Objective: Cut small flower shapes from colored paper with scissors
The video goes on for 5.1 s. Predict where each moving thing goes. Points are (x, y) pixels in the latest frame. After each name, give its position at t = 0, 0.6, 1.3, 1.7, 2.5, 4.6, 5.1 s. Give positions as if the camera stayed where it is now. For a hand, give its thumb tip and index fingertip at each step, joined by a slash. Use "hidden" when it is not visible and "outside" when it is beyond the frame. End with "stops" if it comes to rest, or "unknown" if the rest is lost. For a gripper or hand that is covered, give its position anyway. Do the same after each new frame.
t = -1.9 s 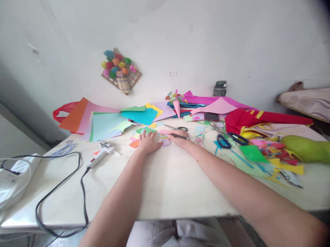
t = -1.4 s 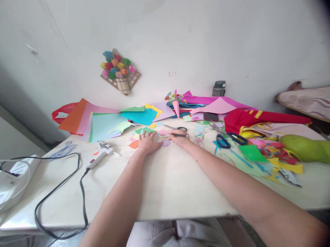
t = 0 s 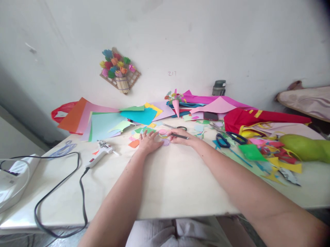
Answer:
left hand: (163, 142)/(158, 132) (161, 141)/(157, 132) (171, 148)/(169, 141) (171, 150)/(168, 141) (170, 149)/(169, 143) (164, 146)/(165, 136) (163, 143)/(165, 138)
right hand: (172, 141)/(166, 138) (168, 142)/(163, 138) (166, 141)/(163, 139) (165, 139)/(164, 137) (167, 136)/(167, 136) unknown

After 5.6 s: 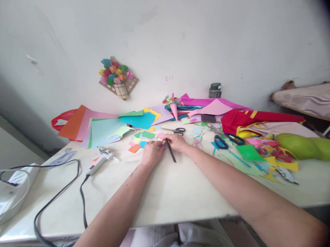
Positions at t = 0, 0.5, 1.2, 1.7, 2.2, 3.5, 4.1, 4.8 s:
black pencil: (171, 151) (169, 149) (175, 146) (173, 147) (184, 132) (175, 143) stops
small lilac paper piece: (164, 146) (164, 147) (164, 148) (164, 147) (165, 138) (164, 146) (161, 148) (162, 148)
left hand: (162, 147)/(164, 143) (157, 144)/(160, 143) (153, 141)/(155, 141) (151, 141)/(152, 141) (149, 141)/(151, 140) (160, 149)/(164, 152) (157, 152)/(157, 147) (156, 151)/(156, 147)
right hand: (167, 142)/(161, 141) (166, 139)/(161, 138) (165, 149)/(162, 145) (164, 144)/(163, 146) (168, 134)/(167, 136) (165, 147)/(161, 143) stops

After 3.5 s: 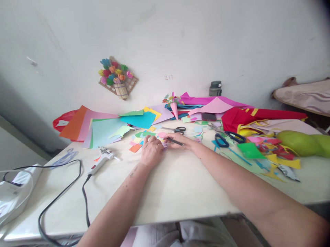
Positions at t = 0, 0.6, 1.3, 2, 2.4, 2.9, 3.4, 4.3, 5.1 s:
black pencil: (176, 142) (175, 143) (175, 144) (175, 144) (175, 144) (177, 137) (176, 134) (174, 136) (173, 131)
left hand: (161, 148)/(165, 151) (158, 152)/(157, 146) (157, 150)/(157, 146) (153, 147)/(157, 144) (165, 155)/(168, 147) (166, 156)/(167, 149) (164, 156)/(168, 149) (169, 156)/(168, 149) (169, 157)/(166, 148)
right hand: (166, 146)/(162, 142) (167, 148)/(163, 143) (166, 148)/(163, 143) (166, 148)/(162, 144) (164, 147)/(162, 143) (166, 139)/(162, 138) (163, 137)/(161, 140) (164, 141)/(163, 142) (163, 137)/(163, 140)

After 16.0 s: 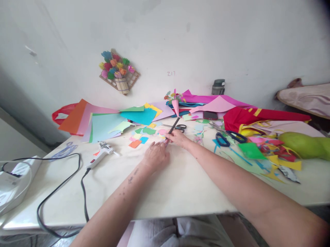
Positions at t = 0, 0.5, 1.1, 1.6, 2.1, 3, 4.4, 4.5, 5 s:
left hand: (166, 152)/(167, 146) (158, 152)/(162, 143) (158, 154)/(163, 146) (159, 154)/(163, 147) (158, 153)/(164, 146) (159, 153)/(165, 147) (158, 153)/(163, 145) (157, 153)/(162, 144) (153, 153)/(163, 143)
right hand: (162, 134)/(163, 138) (164, 139)/(164, 140) (162, 141)/(165, 143) (162, 141)/(164, 144) (162, 141)/(164, 143) (163, 140)/(165, 142) (161, 139)/(161, 140) (160, 140)/(161, 143) (159, 143)/(161, 143)

